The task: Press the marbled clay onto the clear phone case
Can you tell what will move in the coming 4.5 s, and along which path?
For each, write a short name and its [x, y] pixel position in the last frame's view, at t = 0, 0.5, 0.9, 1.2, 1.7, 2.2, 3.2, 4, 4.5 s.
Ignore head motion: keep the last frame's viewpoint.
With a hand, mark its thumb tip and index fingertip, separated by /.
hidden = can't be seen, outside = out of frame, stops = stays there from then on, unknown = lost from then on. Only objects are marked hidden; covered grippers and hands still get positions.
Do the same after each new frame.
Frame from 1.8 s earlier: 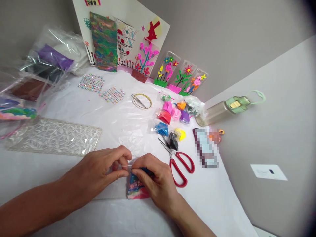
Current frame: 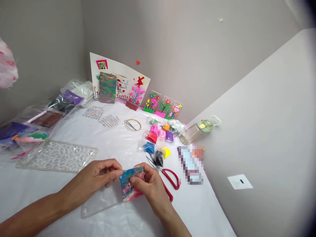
clear phone case with marbled clay: [126, 186] [126, 188] [123, 188] [143, 160] [132, 168] [127, 172] [128, 173] [127, 172] [107, 136]
left hand: [124, 171]/[119, 180] [126, 172]/[120, 180] [123, 171]/[120, 176] [99, 140]/[103, 138] [128, 170]/[124, 176] [123, 166]/[115, 175] [122, 178]/[121, 179] [123, 167]/[118, 174] [98, 136]/[95, 142]
right hand: [129, 179]/[132, 177] [129, 178]/[131, 174] [127, 183]/[127, 180] [148, 164]/[148, 163] [132, 175]/[132, 168] [131, 172]/[127, 169] [128, 174]/[126, 173] [132, 170]/[127, 172] [137, 167]/[131, 164]

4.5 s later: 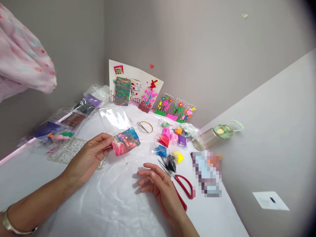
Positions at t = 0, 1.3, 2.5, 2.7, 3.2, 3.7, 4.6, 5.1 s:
clear phone case with marbled clay: [123, 138] [139, 164] [137, 178] [139, 177] [137, 176] [136, 175] [137, 170] [137, 170]
left hand: [115, 137]/[112, 142] [133, 159]/[130, 165] [139, 181]/[136, 179] [137, 181]/[133, 182] [136, 168]/[130, 177] [133, 163]/[127, 174] [107, 90]/[110, 89] [159, 109]/[161, 113]
right hand: [150, 170]/[144, 166] [143, 182]/[140, 180] [138, 182]/[141, 187] [140, 180]/[143, 186] [148, 173]/[146, 185] [150, 170]/[144, 178] unknown

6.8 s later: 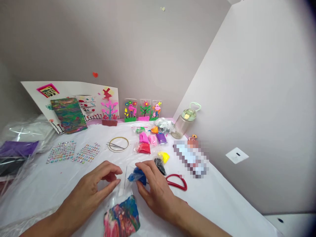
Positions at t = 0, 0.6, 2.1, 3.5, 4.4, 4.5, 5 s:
clear phone case with marbled clay: [121, 211] [121, 211] [121, 211] [121, 211] [113, 183] [113, 182] [109, 170]
bag of blue clay: [138, 176] [135, 182] [143, 164] stops
bag of black clay: [160, 166] [160, 166] [133, 204] [128, 205] [162, 160] [167, 157] [167, 157]
red-handled scissors: [174, 182] [174, 182] [174, 182] [174, 182] [174, 182] [163, 189] [176, 176]
left hand: [121, 179]/[121, 178] [119, 177]/[115, 180] [127, 200]/[126, 200] [128, 202]/[131, 206] unknown
right hand: [141, 181]/[135, 165] [137, 187]/[132, 172] [136, 208]/[126, 173] [129, 213]/[122, 198] [155, 186]/[154, 171] [156, 186]/[154, 174] [124, 211]/[123, 187]

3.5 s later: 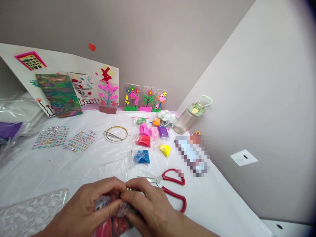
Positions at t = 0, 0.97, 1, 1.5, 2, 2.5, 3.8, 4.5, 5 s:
clear phone case with marbled clay: [112, 224] [103, 187] [103, 186] [99, 168] stops
bag of black clay: [123, 203] [162, 155] [168, 152] stops
red-handled scissors: [168, 184] [168, 184] [161, 187] [176, 173] stops
right hand: [123, 213]/[116, 197] [153, 181]/[153, 166] [153, 182]/[152, 169] [118, 212]/[118, 184] [126, 198]/[123, 194] [129, 196]/[125, 199] [131, 230]/[132, 190] outside/[119, 202] outside/[114, 210]

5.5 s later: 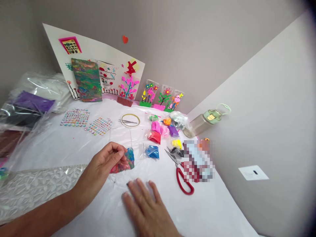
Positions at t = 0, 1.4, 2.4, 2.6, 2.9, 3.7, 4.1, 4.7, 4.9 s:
small strip of black clay: hidden [134, 197] [147, 195] [151, 195] [150, 192] [145, 197] [142, 194] [136, 191] [137, 192]
lump of black clay: hidden [106, 156] [104, 151] [110, 160] [122, 182] hidden hidden hidden hidden
left hand: [125, 149]/[124, 155] [132, 158]/[127, 160] [130, 150]/[126, 158] [134, 161]/[131, 167] [145, 198]/[145, 177] [142, 202]/[143, 206] [138, 189]/[137, 197] [135, 183]/[133, 191] [136, 183]/[134, 190]
right hand: [121, 227]/[123, 198] [135, 223]/[139, 194] [149, 207]/[142, 206] [148, 197]/[147, 196] [150, 189]/[149, 183] [143, 197]/[145, 192] [145, 199]/[143, 197] outside/[137, 202] outside/[136, 203]

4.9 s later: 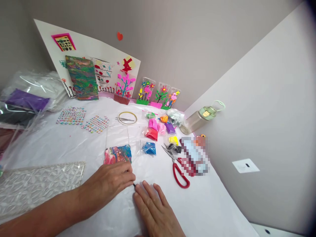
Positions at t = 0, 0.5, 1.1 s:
left hand: [133, 178]/[132, 185] [131, 166]/[133, 170] [130, 166]/[133, 170]
right hand: [129, 235]/[134, 197] outside/[132, 197] outside/[130, 199]

